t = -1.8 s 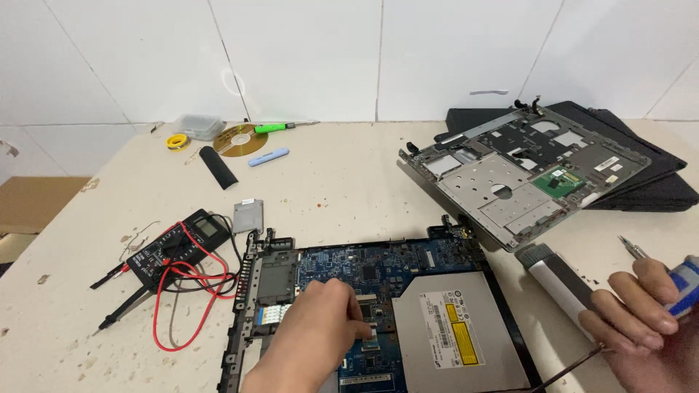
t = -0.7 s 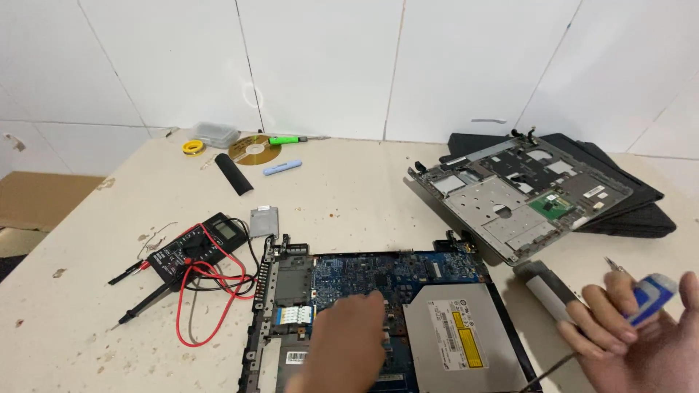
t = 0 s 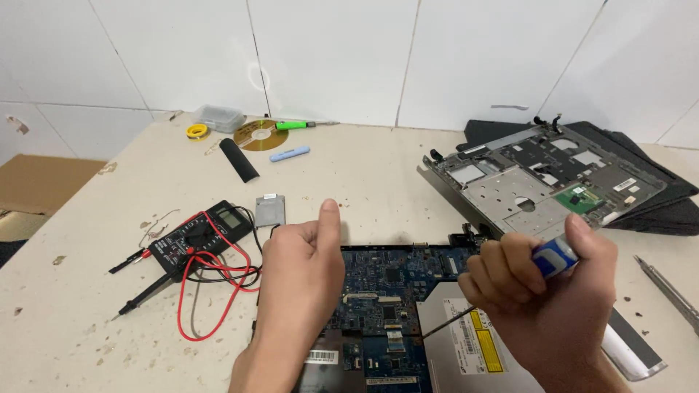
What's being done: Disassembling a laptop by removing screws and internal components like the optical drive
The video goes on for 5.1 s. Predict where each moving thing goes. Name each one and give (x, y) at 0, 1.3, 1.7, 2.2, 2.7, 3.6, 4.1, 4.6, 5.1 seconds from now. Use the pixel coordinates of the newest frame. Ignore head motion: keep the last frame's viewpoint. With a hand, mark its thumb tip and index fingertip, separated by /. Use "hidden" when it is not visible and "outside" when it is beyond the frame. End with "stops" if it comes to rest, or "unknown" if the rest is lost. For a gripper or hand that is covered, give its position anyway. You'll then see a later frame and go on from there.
blue-handled screwdriver: (537, 266) (466, 290) (456, 289) (459, 281) (451, 285) (462, 292) (464, 294) (512, 279) (545, 254)
left hand: (330, 205)/(309, 263) (427, 276)/(450, 279) (446, 319)/(450, 325) (457, 317)/(440, 325) (440, 326)/(430, 339) (432, 319)/(444, 330) (437, 326)/(436, 326) (416, 289)/(428, 290) (433, 276)/(447, 317)
right hand: (565, 218)/(543, 290) (482, 231)/(458, 249) (479, 243)/(441, 245) (469, 247)/(449, 248) (464, 254)/(449, 250) (476, 251)/(452, 253) (467, 248)/(453, 283) (550, 209)/(509, 247) (612, 198)/(579, 216)

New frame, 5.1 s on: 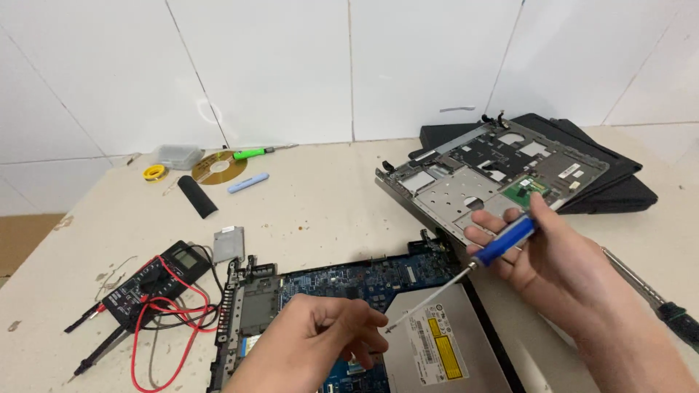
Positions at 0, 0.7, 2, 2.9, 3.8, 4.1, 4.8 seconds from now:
blue-handled screwdriver: (486, 254) (595, 284) (434, 311) (649, 296) outside (610, 239) (478, 291)
left hand: (368, 297)/(390, 334) (372, 310)/(385, 336) (374, 294)/(397, 341) (371, 302)/(390, 330) (296, 320)/(307, 304) (308, 351)/(313, 347) outside/(322, 376)
right hand: (536, 193)/(510, 214) (548, 190)/(545, 211) (401, 311)/(403, 314) (631, 317)/(620, 320) outside/(686, 210) (661, 221)/(619, 244) (507, 236)/(511, 295)

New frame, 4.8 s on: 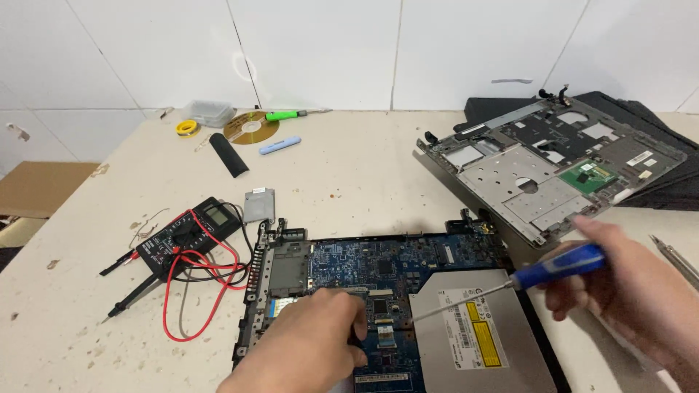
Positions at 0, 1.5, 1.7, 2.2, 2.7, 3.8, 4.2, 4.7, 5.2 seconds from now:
blue-handled screwdriver: (530, 276) (532, 286) (525, 292) (472, 238) (454, 232) (541, 286) (540, 289) (531, 291) (529, 297)
silver optical drive with attached circuit board: (470, 331) (470, 331) (470, 331) (470, 331) (470, 331) (470, 331) (470, 331) (470, 331) (486, 333)
left hand: (356, 363)/(357, 343) (377, 338)/(376, 335) (363, 321)/(365, 322) (358, 330)/(363, 329) (359, 339)/(399, 332) (389, 346)/(399, 324) (384, 345)/(394, 331) (402, 328)/(398, 330) (466, 346)/(414, 330)
right hand: (572, 220)/(570, 284) (545, 250)/(545, 273) (540, 256)/(538, 287) (466, 206)/(473, 232) (446, 200)/(459, 224) (539, 226)/(542, 265) (538, 232)/(543, 271) (529, 236)/(534, 276) (519, 235)/(531, 281)

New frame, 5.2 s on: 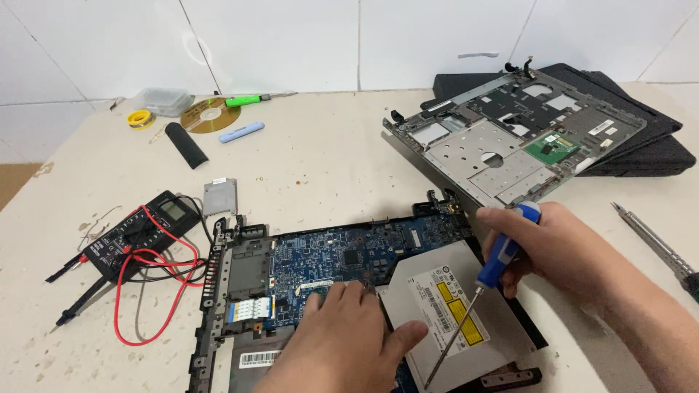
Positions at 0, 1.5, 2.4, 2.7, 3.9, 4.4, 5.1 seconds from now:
blue-handled screwdriver: (490, 273) (568, 265) (541, 238) (542, 247) (588, 278) (546, 272) (548, 245)
silver optical drive with attached circuit board: (450, 312) (431, 268) (426, 277) (421, 278) (462, 308) (413, 241) (317, 235)
left hand: (429, 327)/(380, 315) (360, 313)/(363, 278) (310, 225)/(324, 267) (333, 256)/(335, 269) unknown
right hand: (480, 211)/(492, 257) (505, 225)/(500, 230) (480, 230)/(525, 245) (479, 252)/(518, 268) (551, 302)/(537, 295) (510, 196)/(536, 257) (551, 157)/(517, 205)

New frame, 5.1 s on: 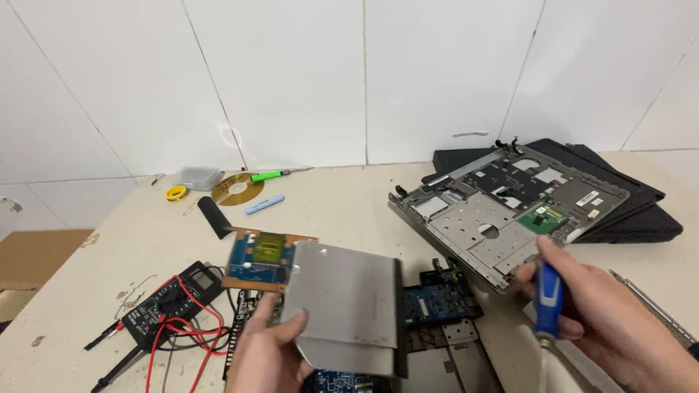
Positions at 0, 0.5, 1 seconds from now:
blue-handled screwdriver: (547, 317) (467, 270) (412, 343)
silver optical drive with attached circuit board: (333, 306) (300, 293) (280, 289)
left hand: (304, 310)/(294, 278) (263, 285)/(261, 263) (262, 284)/(255, 268)
right hand: (539, 234)/(515, 278) (526, 243)/(497, 261) (458, 312)/(476, 319)

